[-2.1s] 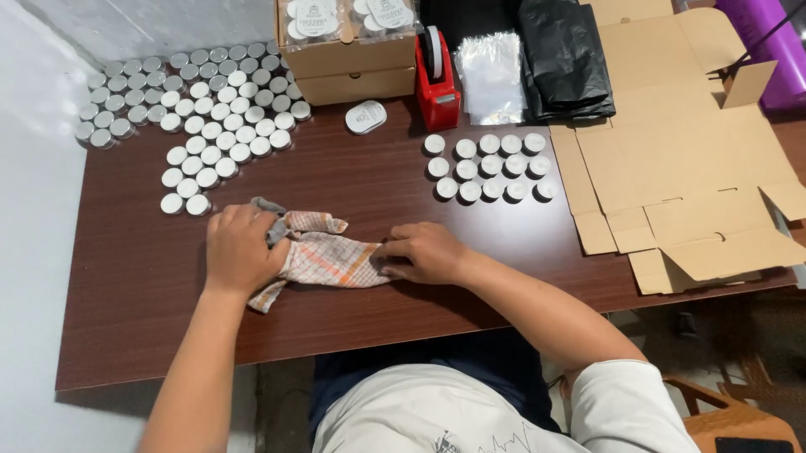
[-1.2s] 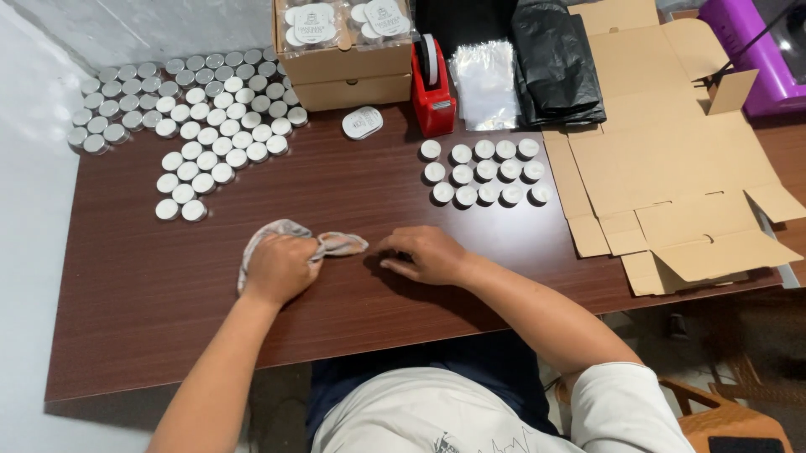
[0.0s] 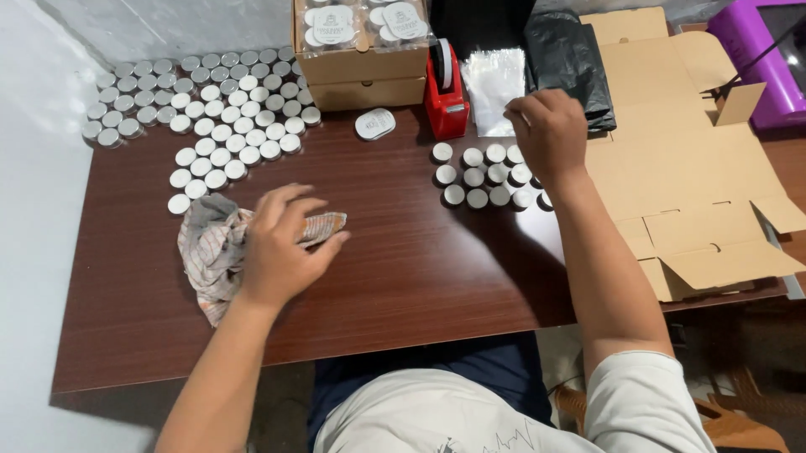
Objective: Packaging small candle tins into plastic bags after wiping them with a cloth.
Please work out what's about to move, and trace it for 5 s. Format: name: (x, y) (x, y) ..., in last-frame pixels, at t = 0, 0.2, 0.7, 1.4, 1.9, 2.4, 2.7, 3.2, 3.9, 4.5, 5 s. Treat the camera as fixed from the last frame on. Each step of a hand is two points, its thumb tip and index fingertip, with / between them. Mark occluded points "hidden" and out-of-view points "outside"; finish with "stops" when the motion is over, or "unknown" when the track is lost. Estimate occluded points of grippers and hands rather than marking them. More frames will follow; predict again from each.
clear plastic bag: (496, 101) (429, 142) (374, 184) (378, 188) (379, 191) (381, 188) (380, 188) (388, 184) (388, 185) (387, 190) (385, 192)
spare clear plastic bag: hidden hidden (416, 192) (494, 110) (495, 102) (495, 102) (495, 102) hidden hidden hidden hidden
small white candle tin: (453, 195) (453, 195) (453, 195) (453, 195) (446, 201) (433, 207) (414, 213) (417, 207) (419, 204) (382, 171) (383, 173)
small white candle tin: (445, 175) (445, 175) (445, 175) (445, 175) (445, 175) (445, 175) (445, 175) (445, 175) (445, 175) (442, 176) (437, 205)
left hand: (345, 235)/(324, 205) (408, 211)/(403, 166) (376, 199)/(390, 197) (392, 215)/(394, 215) (395, 224)/(397, 210) (396, 216)/(397, 212) (398, 221)/(397, 214) (399, 225)/(406, 221) (398, 221)/(407, 224) (408, 233)/(407, 222) (403, 227)/(402, 222)
right hand: (511, 108)/(511, 108) (455, 168)/(454, 169) (437, 196)/(433, 192) (497, 127)/(497, 93) (446, 215)/(444, 206) (435, 218)/(431, 205) (415, 226)/(412, 210) (424, 219)/(426, 208) (434, 221)/(426, 196) (448, 202)/(443, 179) (435, 216)/(440, 202)

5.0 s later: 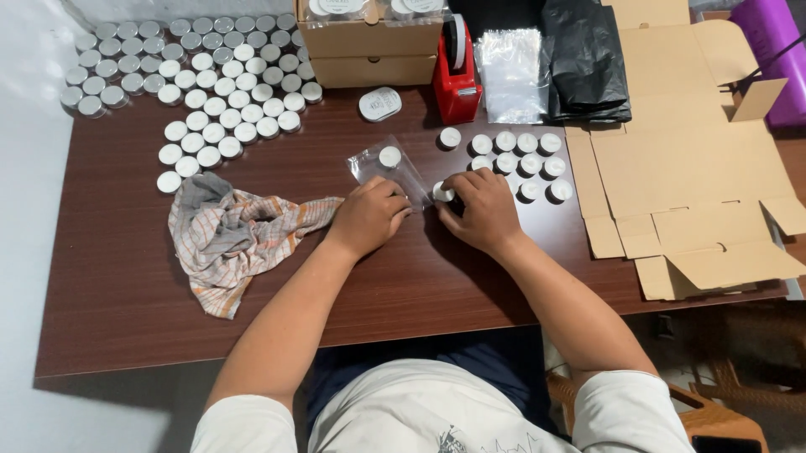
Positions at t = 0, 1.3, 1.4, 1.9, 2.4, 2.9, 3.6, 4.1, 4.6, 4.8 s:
small white candle tin: (389, 156) (406, 158) (406, 154) (406, 152) (407, 152) (404, 154) (410, 155) (400, 147) stops
small white candle tin: (443, 191) (414, 178) (412, 174) (411, 173) (412, 173) (413, 174) (416, 175) (411, 165) stops
small white candle tin: hidden hidden hidden (469, 197) (440, 216) (447, 212) (431, 213) (435, 202) (409, 188) (413, 189)
right hand: (440, 203)/(447, 188) (438, 189)/(443, 194) (437, 214)/(440, 187) (468, 213)/(467, 197) (438, 230)/(437, 215) (446, 225)/(445, 210) (429, 226)/(429, 210) (438, 215)/(440, 203) (434, 204)/(440, 198) (435, 212)/(442, 201)

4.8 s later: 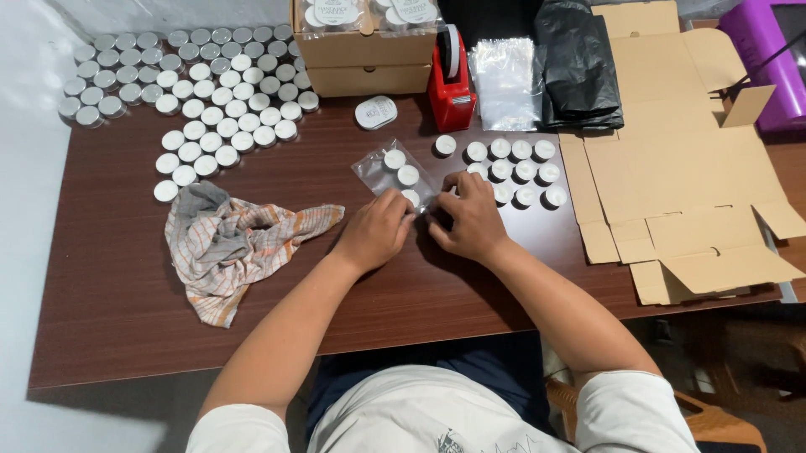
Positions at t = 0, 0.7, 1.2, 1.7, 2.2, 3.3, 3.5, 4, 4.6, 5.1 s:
clear plastic bag: (394, 177) (398, 184) (397, 185) (397, 183) (398, 182) (395, 199) stops
small white candle tin: (394, 159) (398, 166) (398, 166) (398, 166) (396, 165) (399, 179) stops
small white candle tin: (408, 175) (410, 184) (409, 184) (410, 185) (412, 180) (408, 197) stops
small white candle tin: (409, 198) (383, 180) (382, 180) (383, 181) (385, 183) (377, 183) stops
small white candle tin: (476, 171) (476, 171) (453, 184) (434, 222) (406, 199) hidden hidden hidden hidden hidden
white oval printed label: (375, 112) (375, 112) (375, 112) (375, 112) (375, 112) (375, 112) (375, 112) (376, 113) (429, 191) (416, 237)
left hand: (408, 217)/(408, 213) (409, 218)/(407, 213) (408, 218)/(407, 213) (407, 216)/(405, 211) (419, 226)/(412, 224) (403, 236)/(401, 218) (402, 240)/(401, 217) (401, 248)/(400, 217) (400, 223)/(396, 215) (398, 227)/(400, 219)
right hand: (431, 219)/(438, 208) (434, 237)/(432, 219) (458, 203)/(456, 190) (434, 237)/(439, 223) (430, 212)/(436, 211) (429, 209)/(424, 203) (408, 160)/(408, 158) (385, 124)/(386, 124) (432, 191)/(427, 173) (415, 240)/(422, 246)

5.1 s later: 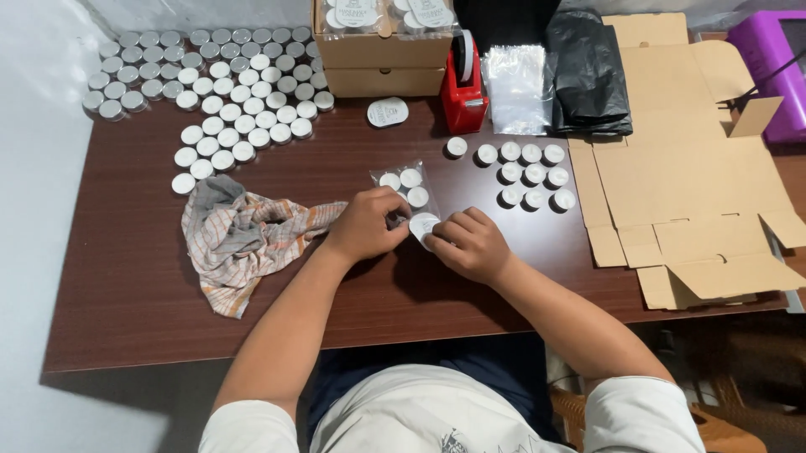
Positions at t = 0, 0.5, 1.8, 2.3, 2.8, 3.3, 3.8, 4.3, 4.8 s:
clear plastic bag: (405, 198) (408, 193) (411, 196) (417, 197) (414, 191) (425, 215) (433, 214) (429, 212) (430, 219)
small white candle tin: (411, 177) (406, 173) hidden hidden hidden hidden (444, 230) (436, 227) (437, 233)
small white candle tin: (417, 196) (418, 189) hidden hidden hidden hidden (449, 212) stops
small white candle tin: (389, 182) (390, 184) hidden hidden hidden hidden (420, 231) stops
white oval printed label: (427, 230) (418, 208) (411, 186) (413, 187) (415, 183) hidden hidden hidden hidden
left hand: (408, 223)/(410, 216) (406, 206)/(396, 187) (402, 196)/(400, 171) (401, 252)/(403, 195) (411, 223)/(412, 217) (409, 195)/(407, 191) (427, 209)/(426, 197) (418, 194)/(421, 191) (408, 199)/(416, 190)
right hand: (425, 235)/(431, 241) (424, 222)/(430, 221) (429, 210)/(428, 196) (438, 227)/(437, 185) (442, 224)/(435, 193) (451, 206)/(447, 209) (453, 190)/(450, 188) stops

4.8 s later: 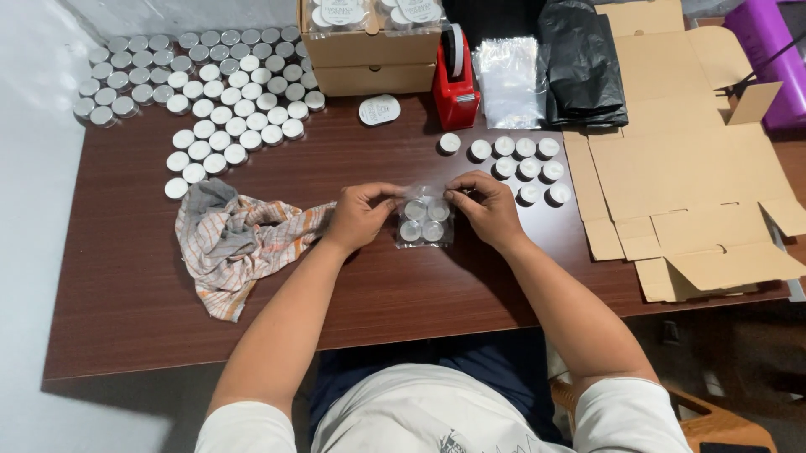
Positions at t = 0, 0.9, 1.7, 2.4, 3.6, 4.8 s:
strip of clear tape: hidden hidden hidden (463, 86) (425, 203) (424, 204)
left hand: (401, 198)/(409, 189) (403, 236)/(399, 232) (422, 248)/(416, 226) (422, 247)/(414, 225) (416, 235)/(415, 216) (415, 236)/(411, 216)
right hand: (446, 192)/(446, 184) (446, 227)/(444, 223) (456, 175)/(451, 168) (469, 72)/(461, 80) (426, 207)/(434, 213) (425, 202)/(425, 200)

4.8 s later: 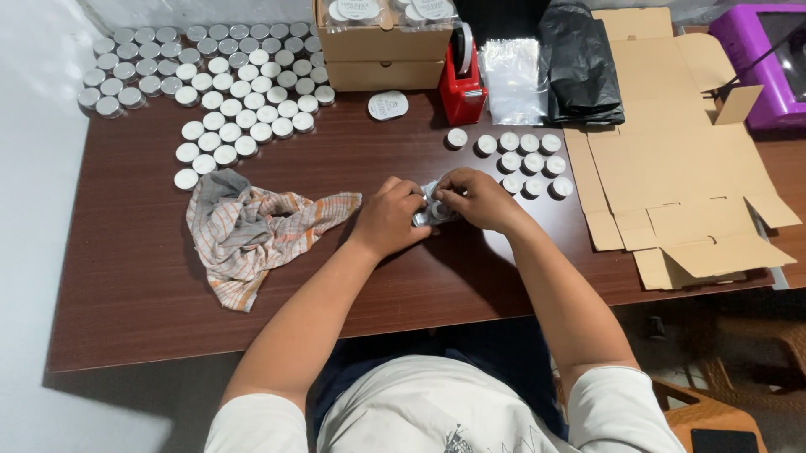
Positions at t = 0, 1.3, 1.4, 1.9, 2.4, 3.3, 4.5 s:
clear plastic bag: (433, 205) (427, 206) (429, 206) (434, 205) (421, 200) (440, 183) (431, 199)
left hand: (426, 228)/(421, 209) (418, 226)/(421, 209) (423, 225)/(421, 209) (434, 234)/(429, 199) (435, 216)/(423, 180) (429, 207)/(431, 184) (422, 203)/(414, 181)
right hand: (438, 194)/(437, 193) (434, 198)/(440, 188) (434, 201)/(442, 191) (456, 221)/(461, 200) (440, 212)/(430, 197) (438, 209)/(457, 155) (440, 194)/(443, 174)

